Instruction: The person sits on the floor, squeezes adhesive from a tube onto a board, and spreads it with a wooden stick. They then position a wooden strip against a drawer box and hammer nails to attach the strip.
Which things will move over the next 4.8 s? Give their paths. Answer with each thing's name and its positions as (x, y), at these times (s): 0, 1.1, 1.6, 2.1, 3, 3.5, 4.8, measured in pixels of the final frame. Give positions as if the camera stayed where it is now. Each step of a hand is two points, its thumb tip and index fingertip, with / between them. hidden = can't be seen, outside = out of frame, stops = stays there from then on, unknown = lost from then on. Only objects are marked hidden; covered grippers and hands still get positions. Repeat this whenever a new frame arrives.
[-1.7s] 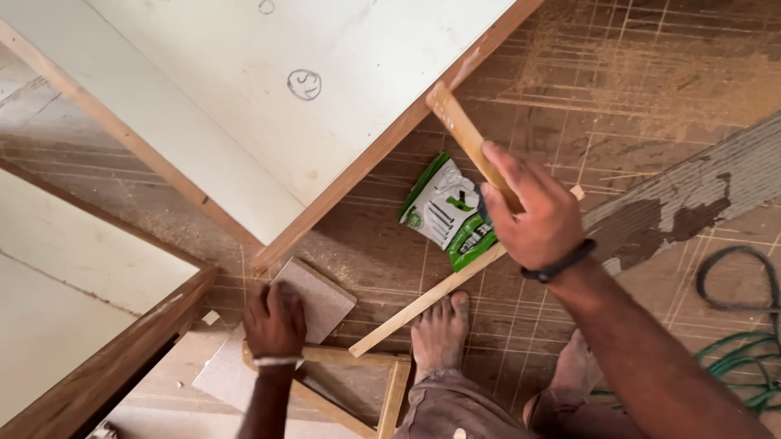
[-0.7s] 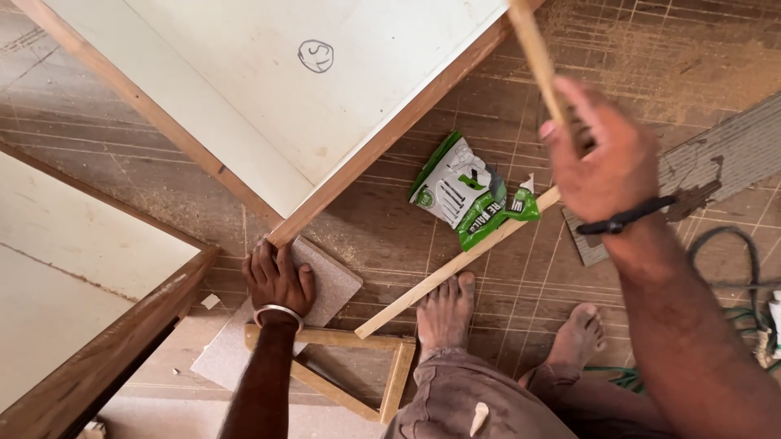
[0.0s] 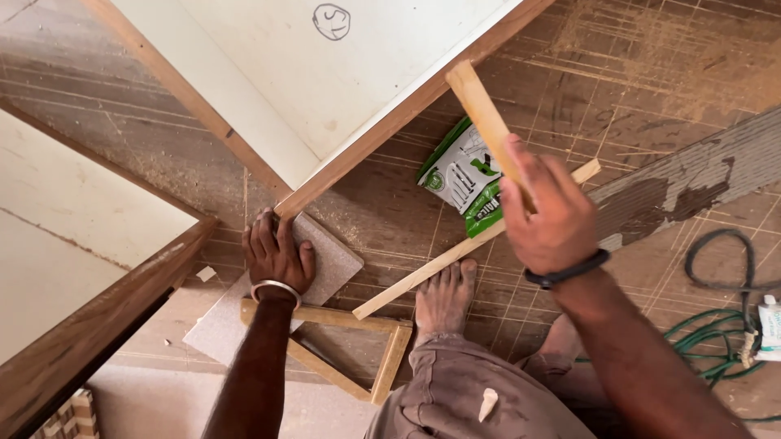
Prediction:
short wooden spreading stick: (506, 159) outside (722, 216) (697, 228) (692, 266) (492, 178) (500, 139)
left hand: (302, 241)/(282, 213) (454, 266)/(456, 243) (561, 250)/(557, 238) (563, 255)/(563, 244) (523, 242)/(531, 239) (302, 251)/(281, 236) (285, 235)/(254, 217)
right hand: (505, 177)/(513, 132) (758, 271)/(757, 258) (728, 216)/(728, 213) (701, 228)/(703, 220) (686, 275)/(668, 261) (490, 196)/(490, 160) (528, 174)/(492, 128)

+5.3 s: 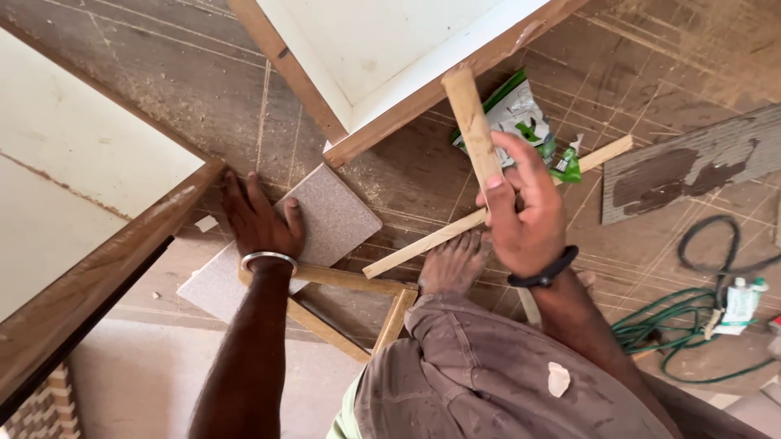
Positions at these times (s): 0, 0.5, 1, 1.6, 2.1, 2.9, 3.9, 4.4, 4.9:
short wooden spreading stick: (492, 183) (571, 126) (547, 130) (582, 111) (542, 120) (534, 149) (472, 191) (563, 239) outside
right hand: (500, 174)/(501, 137) (566, 138)/(582, 103) (550, 124)/(553, 100) (569, 112)/(583, 80) (532, 128)/(545, 91) (521, 164)/(531, 132) (473, 211)/(471, 168) (548, 245)/(510, 218) (779, 265)/(780, 245)

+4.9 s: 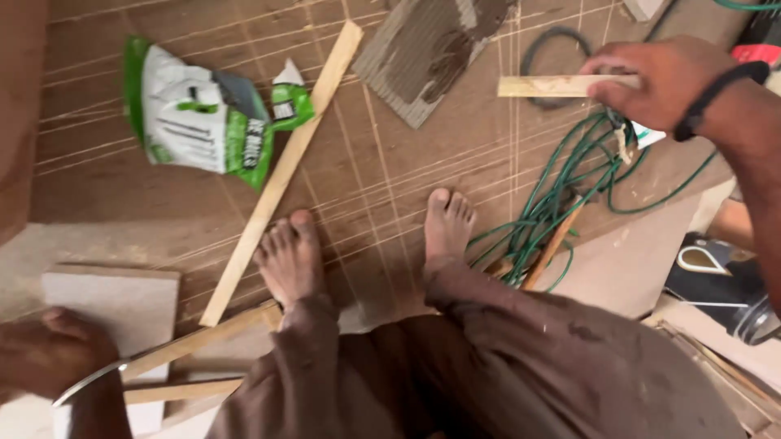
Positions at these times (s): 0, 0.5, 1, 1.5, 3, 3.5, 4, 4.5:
short wooden spreading stick: (622, 85) (566, 64) (539, 94) (539, 73) (219, 212) (211, 218) (182, 217) (191, 185)
left hand: (54, 321)/outside (416, 193)/(400, 136) (421, 188)/(403, 129) (415, 188)/(401, 130) outside outside outside outside
right hand: (597, 95)/(594, 67) (554, 67)/(545, 51) (505, 100)/(497, 88) (525, 70)/(518, 56) (81, 284)/(92, 257) (83, 317)/(83, 291) (50, 296)/(0, 278) (78, 282)/(26, 252)

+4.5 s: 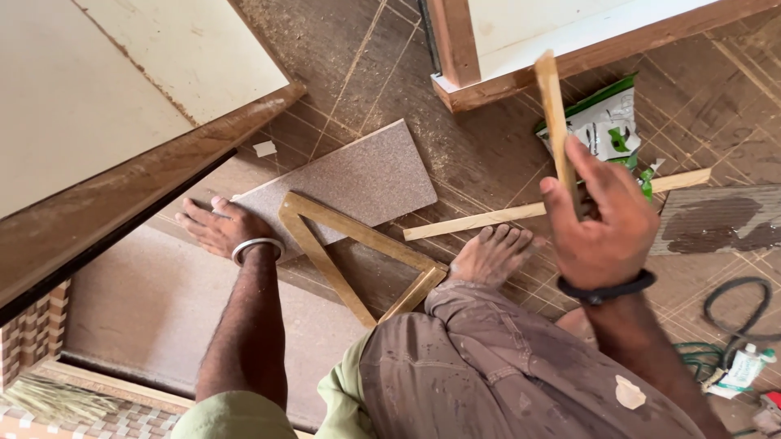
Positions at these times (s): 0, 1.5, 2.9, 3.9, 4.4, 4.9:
short wooden spreading stick: (565, 171) (697, 192) outside stops
long wooden strip: (537, 210) (537, 210) (575, 187) (737, 69) (779, 52) (770, 62)
left hand: (214, 203)/(182, 203) (210, 202)/(181, 204) (523, 238)/(527, 224) (671, 204)/(688, 161) (770, 116)/outside (774, 131)/outside
right hand: (535, 183)/(556, 146) (652, 195)/(677, 159) outside outside outside outside

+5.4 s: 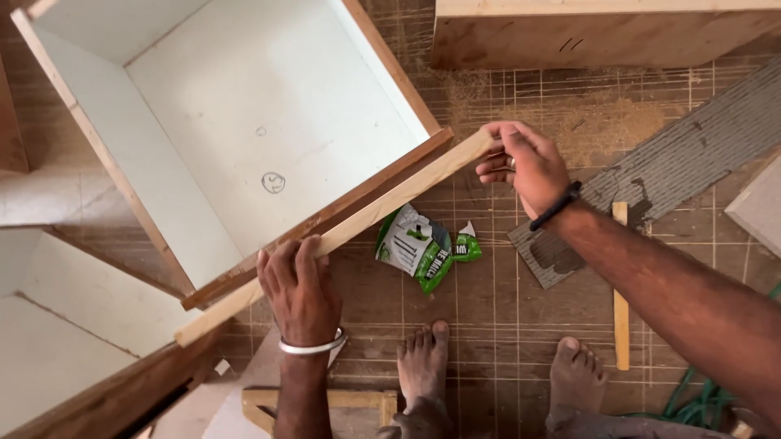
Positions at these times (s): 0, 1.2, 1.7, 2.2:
long wooden strip: (339, 234) (400, 213) (349, 239) (328, 236)
left hand: (321, 256)/(311, 237) (243, 284)/(220, 275) (191, 327)/(173, 324) (172, 346)/(167, 341)
right hand: (504, 135)/(484, 136) (605, 133)/(589, 117) unknown

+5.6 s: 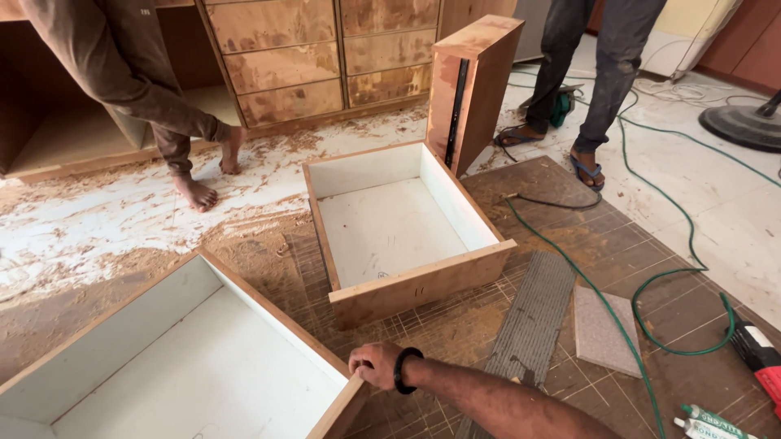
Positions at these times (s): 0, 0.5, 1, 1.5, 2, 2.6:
long wooden strip: (336, 409) (322, 434) outside stops
right hand: (360, 371)/(357, 371) (354, 374)/(354, 362) (513, 341)/(513, 341) outside outside outside

